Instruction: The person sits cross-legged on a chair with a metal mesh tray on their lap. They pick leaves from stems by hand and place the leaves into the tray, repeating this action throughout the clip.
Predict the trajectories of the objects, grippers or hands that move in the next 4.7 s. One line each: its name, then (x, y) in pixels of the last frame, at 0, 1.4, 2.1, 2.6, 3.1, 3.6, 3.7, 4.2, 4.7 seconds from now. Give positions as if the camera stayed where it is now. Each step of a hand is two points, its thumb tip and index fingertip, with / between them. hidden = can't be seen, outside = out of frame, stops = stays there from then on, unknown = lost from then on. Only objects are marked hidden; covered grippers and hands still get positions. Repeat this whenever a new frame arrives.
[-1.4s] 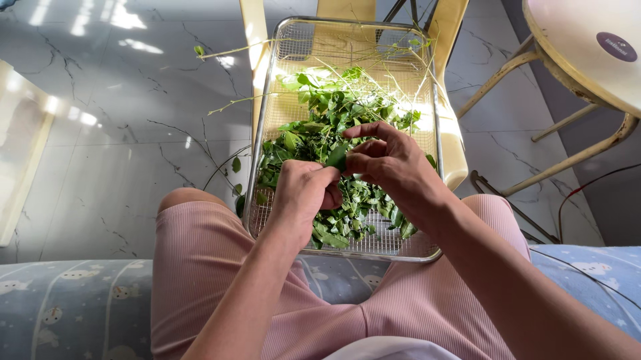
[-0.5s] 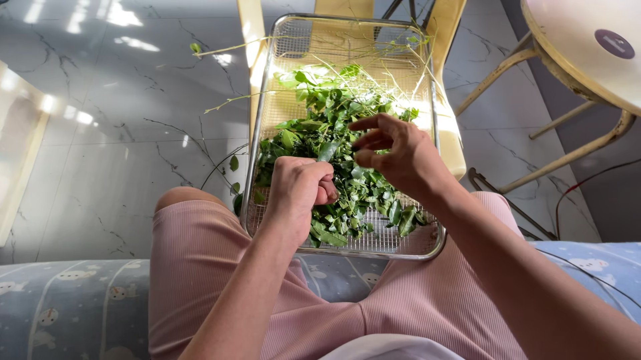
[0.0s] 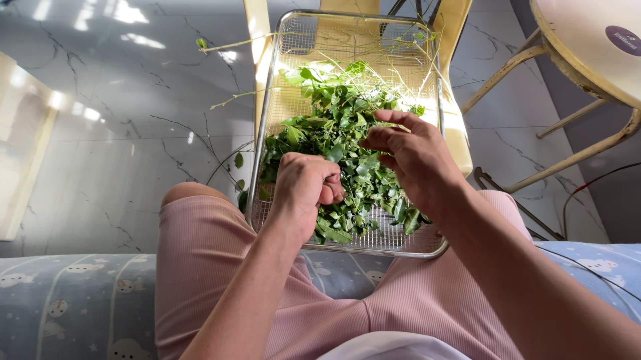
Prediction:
broad light green leaf: hidden hidden hidden hidden hidden (310, 120) (310, 120) (288, 119) (329, 109)
left hand: (334, 174)/(333, 185) (342, 176)/(344, 185) (336, 163)/(338, 177) (334, 168)/(336, 178) (322, 160)/(331, 171) (334, 171)/(333, 185) (323, 182)/(323, 200) (301, 189)/(304, 196) (291, 174)/(299, 185)
right hand: (374, 127)/(373, 113) (341, 165)/(330, 140) (344, 158)/(336, 130) (347, 159)/(337, 130) (358, 148)/(355, 132) (368, 155)/(367, 134) (373, 153)/(371, 138) (294, 126)/(295, 111) (338, 96)/(342, 96)

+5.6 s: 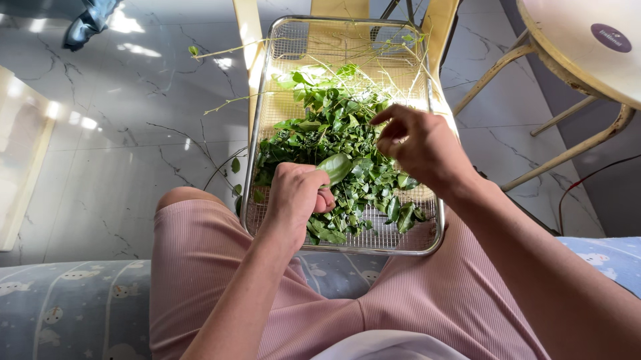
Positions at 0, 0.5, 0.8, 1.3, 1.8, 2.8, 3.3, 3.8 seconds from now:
broad light green leaf: (335, 168) (332, 166) (330, 162) (332, 171) (347, 176) (323, 159) (331, 162) hidden
left hand: (323, 181)/(331, 193) (323, 177)/(332, 191) (323, 175)/(325, 187) (324, 182)/(331, 195) (336, 188)/(340, 205) (324, 175)/(329, 186) (326, 161)/(334, 179) (322, 178)/(324, 195)
right hand: (384, 145)/(372, 126) (371, 141)/(367, 130) (347, 155)/(343, 141) (362, 156)/(353, 142) (372, 141)/(366, 128) (359, 150)/(355, 135) (334, 150)/(340, 135) (358, 149)/(348, 135)

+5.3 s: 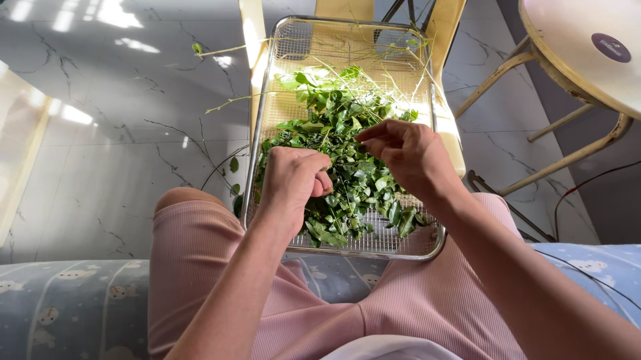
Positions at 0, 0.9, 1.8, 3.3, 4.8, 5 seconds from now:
small green leaf: hidden hidden (308, 118) (335, 164) (342, 161) (342, 161)
left hand: (325, 163)/(330, 173) (343, 174)/(334, 191) (297, 175)/(302, 189) (340, 179)/(342, 186) (335, 168)/(339, 183) (328, 177)/(327, 192)
right hand: (373, 148)/(363, 140) (377, 158)/(363, 143) (314, 121)/(314, 121) (343, 167)/(337, 151) (347, 151)/(342, 136) (383, 142)/(377, 126)

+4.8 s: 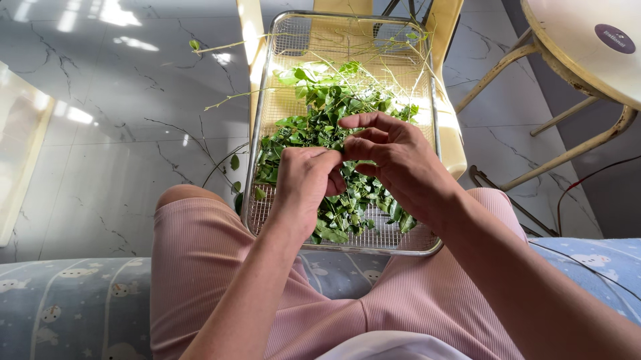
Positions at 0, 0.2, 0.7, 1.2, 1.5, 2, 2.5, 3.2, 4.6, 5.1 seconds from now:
long bright green leaf: hidden hidden hidden hidden hidden hidden (294, 65) (303, 49) (347, 150) (349, 155)
left hand: (335, 161)/(339, 175) (328, 170)/(327, 184) (344, 168)/(350, 180) (337, 159)/(342, 172) (339, 162)/(346, 178) (317, 185)/(327, 186) (301, 175)/(302, 194) (302, 161)/(311, 174) (341, 157)/(344, 173) (338, 161)/(338, 180)
right hand: (347, 143)/(342, 128) (383, 135)/(377, 119) (348, 149)/(340, 139) (356, 142)/(348, 128) (346, 154)/(340, 132) (362, 122)/(350, 110) (317, 80)/(318, 69) (328, 60)/(310, 54) (365, 139)/(357, 129) (378, 134)/(366, 120)

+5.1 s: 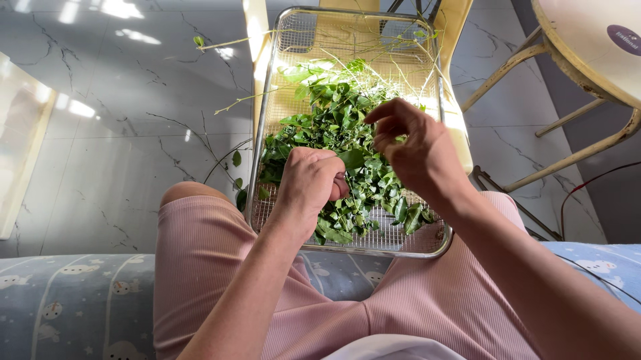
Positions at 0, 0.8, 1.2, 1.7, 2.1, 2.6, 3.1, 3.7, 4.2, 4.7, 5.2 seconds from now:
oval dark green leaf: hidden hidden hidden hidden hidden hidden hidden hidden hidden (375, 127) (346, 152)
left hand: (341, 165)/(340, 184) (336, 164)/(343, 177) (340, 157)/(341, 173) (343, 161)/(343, 180) (338, 162)/(343, 177) (341, 161)/(346, 176) (346, 160)/(349, 181) (324, 162)/(330, 192) (347, 186)/(335, 206) (350, 158)/(347, 182) (335, 151)/(334, 167)
right hand: (382, 138)/(370, 124) (367, 147)/(360, 131) (388, 124)/(386, 111) (359, 141)/(358, 120) (363, 137)/(354, 125) (395, 126)/(396, 113) (351, 148)/(347, 126) (393, 153)/(390, 147) (384, 163)/(386, 152) (386, 138)/(386, 148) (368, 157)/(364, 151)

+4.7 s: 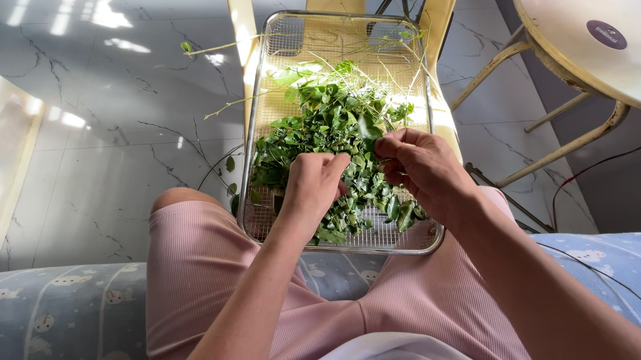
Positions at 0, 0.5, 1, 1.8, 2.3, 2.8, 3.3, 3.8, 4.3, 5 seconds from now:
oval dark green leaf: (369, 128) (340, 154) (348, 161) (349, 155) (348, 151) (338, 151) (346, 164) (351, 160) (354, 161) hidden
left hand: (344, 160)/(342, 183) (330, 153)/(329, 169) (337, 163)/(333, 176) (344, 162)/(342, 179) (346, 159)/(343, 176) (333, 157)/(334, 177) (339, 166)/(341, 186) (344, 154)/(343, 174) (343, 166)/(345, 181) (333, 165)/(330, 179)
right hand: (380, 140)/(380, 149) (362, 158)/(358, 152) (360, 157)/(354, 137) (361, 145)/(362, 117) (357, 137)/(355, 122) (349, 146)/(344, 125) (369, 147)/(366, 128) (384, 123)/(386, 111) (359, 140)/(353, 123) (379, 141)/(375, 122)

